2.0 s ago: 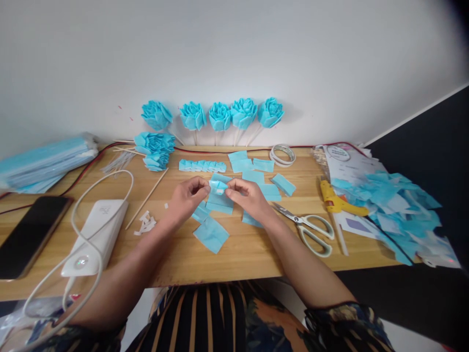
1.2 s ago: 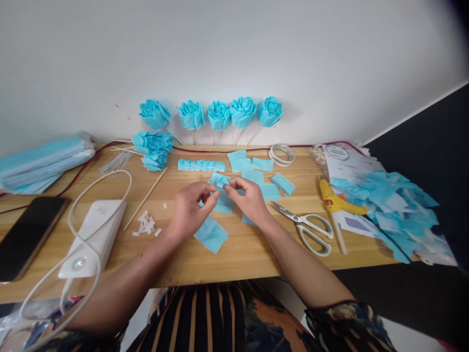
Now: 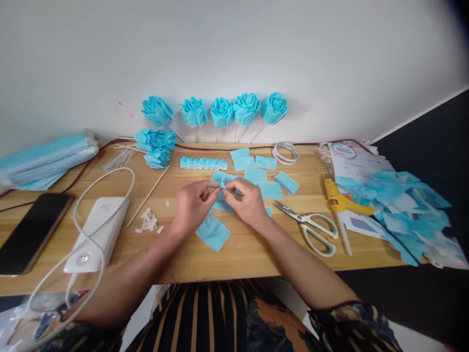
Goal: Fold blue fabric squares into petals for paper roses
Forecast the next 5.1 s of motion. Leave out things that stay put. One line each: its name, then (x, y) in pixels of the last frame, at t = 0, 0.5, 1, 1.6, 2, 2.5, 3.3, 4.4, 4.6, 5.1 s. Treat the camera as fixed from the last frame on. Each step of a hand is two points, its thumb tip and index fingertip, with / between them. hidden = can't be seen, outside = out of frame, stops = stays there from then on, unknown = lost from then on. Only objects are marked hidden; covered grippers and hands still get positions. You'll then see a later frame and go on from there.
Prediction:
folded blue fabric petal: (222, 180) (222, 180) (226, 175) (228, 172) (227, 173) (229, 173) (230, 170) (255, 154) (254, 156) (250, 160)
left hand: (217, 189)/(218, 189) (216, 189)/(216, 192) (194, 180)/(194, 184) (154, 207)/(169, 203) (138, 220)/(149, 224) (144, 217)/(145, 219) (144, 211)/(134, 228) (220, 151)/(220, 155) (222, 155)/(218, 159) (221, 159)/(219, 161)
right hand: (225, 190)/(226, 196) (225, 190)/(228, 196) (233, 181)/(235, 187) (234, 179)/(238, 186) (234, 180)/(237, 186) (235, 180)/(238, 186) (236, 178)/(238, 183) (262, 162)/(259, 167) (259, 163)/(257, 168) (254, 166)/(254, 170)

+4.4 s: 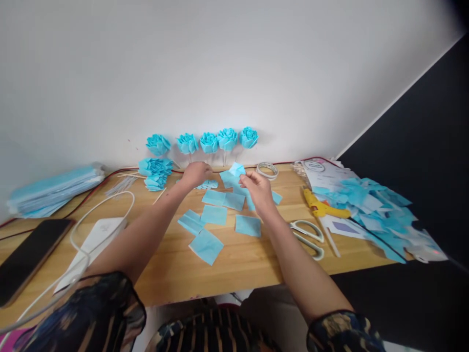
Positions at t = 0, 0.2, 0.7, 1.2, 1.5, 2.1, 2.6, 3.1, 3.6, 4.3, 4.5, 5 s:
folded blue fabric petal: (237, 170) (236, 171) (233, 175) (232, 177) (231, 177) (228, 190) (225, 195) (225, 196) (227, 191) stops
strip of joined blue petals: (204, 185) (204, 185) (204, 185) (201, 180) (206, 182) (207, 188) (208, 193) (208, 194) (207, 194) (209, 193) stops
left hand: (210, 172)/(211, 176) (213, 176)/(210, 180) (212, 179)/(210, 181) (209, 169)/(207, 170) (216, 172)/(213, 174) (215, 178)/(214, 181) (214, 184)/(216, 187) (215, 186)/(216, 189) (215, 185)/(216, 186) (220, 182)/(218, 183) (221, 179)/(223, 177) (230, 183)/(233, 173)
right hand: (242, 176)/(241, 180) (241, 177)/(240, 181) (236, 179)/(238, 183) (238, 180)/(239, 178) (238, 180)/(236, 175) (235, 189)/(230, 173) (230, 195)/(225, 171) (230, 194)/(225, 170) (233, 187)/(227, 170) stops

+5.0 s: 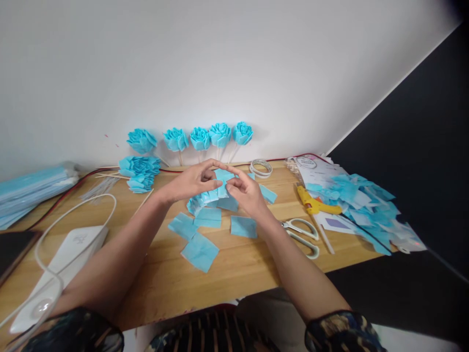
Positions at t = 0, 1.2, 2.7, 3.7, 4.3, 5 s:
folded blue fabric petal: (222, 190) (225, 180) hidden hidden hidden hidden
strip of joined blue petals: (205, 198) (206, 194) (214, 196) (199, 184) (195, 185) (200, 184)
left hand: (224, 184)/(227, 172) (220, 182)/(226, 158) (221, 183)/(230, 158) (191, 189)/(191, 192) (201, 197)/(195, 189) (213, 200)/(199, 183)
right hand: (227, 186)/(223, 168) (220, 189)/(217, 185) (227, 187)/(227, 179) (230, 187)/(229, 174) (224, 190)/(220, 177) (221, 193)/(214, 180)

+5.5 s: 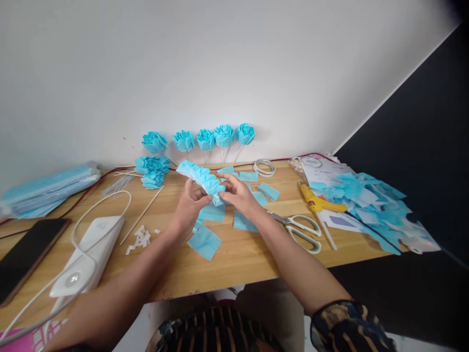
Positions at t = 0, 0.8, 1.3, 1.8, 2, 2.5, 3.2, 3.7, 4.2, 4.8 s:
strip of joined blue petals: (202, 179) (199, 178) (192, 175) (197, 175) (204, 178) (220, 189) (216, 185) (209, 179) (208, 179) (203, 178)
left hand: (215, 196)/(204, 178) (211, 194)/(199, 177) (206, 189)/(194, 176) (212, 192)/(200, 177) (217, 197)/(208, 180) (221, 209)/(221, 197) (217, 206)/(217, 194) (214, 201)/(211, 184) (213, 199)/(208, 179) (212, 195)/(202, 175)
right hand: (219, 194)/(214, 175) (223, 189)/(216, 173) (216, 195)/(212, 175) (228, 182)/(222, 166) (230, 179)/(224, 165) (218, 164)/(212, 150) (215, 155)/(206, 149) (213, 160)/(207, 151) (213, 168)/(209, 159) (216, 173)/(212, 163)

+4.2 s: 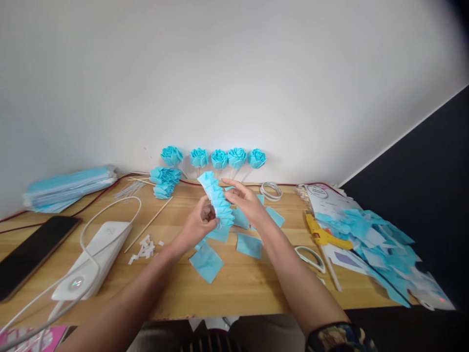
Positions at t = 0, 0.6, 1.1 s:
strip of joined blue petals: (218, 198) (214, 197) (197, 187)
left hand: (221, 219)/(217, 198) (221, 216)/(213, 193) (207, 203)/(198, 187)
right hand: (225, 191)/(221, 180) (228, 194)/(224, 183) (228, 201)/(226, 185)

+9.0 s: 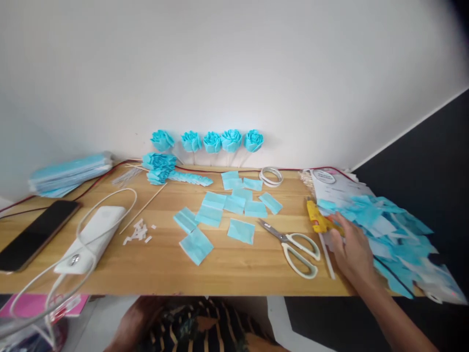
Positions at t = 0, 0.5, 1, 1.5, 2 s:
white tape roll: (271, 175) (271, 174) (273, 169) (252, 182) (240, 215)
right hand: (331, 229)/(329, 212) (269, 180)/(267, 178) (275, 171)/(273, 174) (264, 180)/(263, 193) (246, 205)/(248, 218)

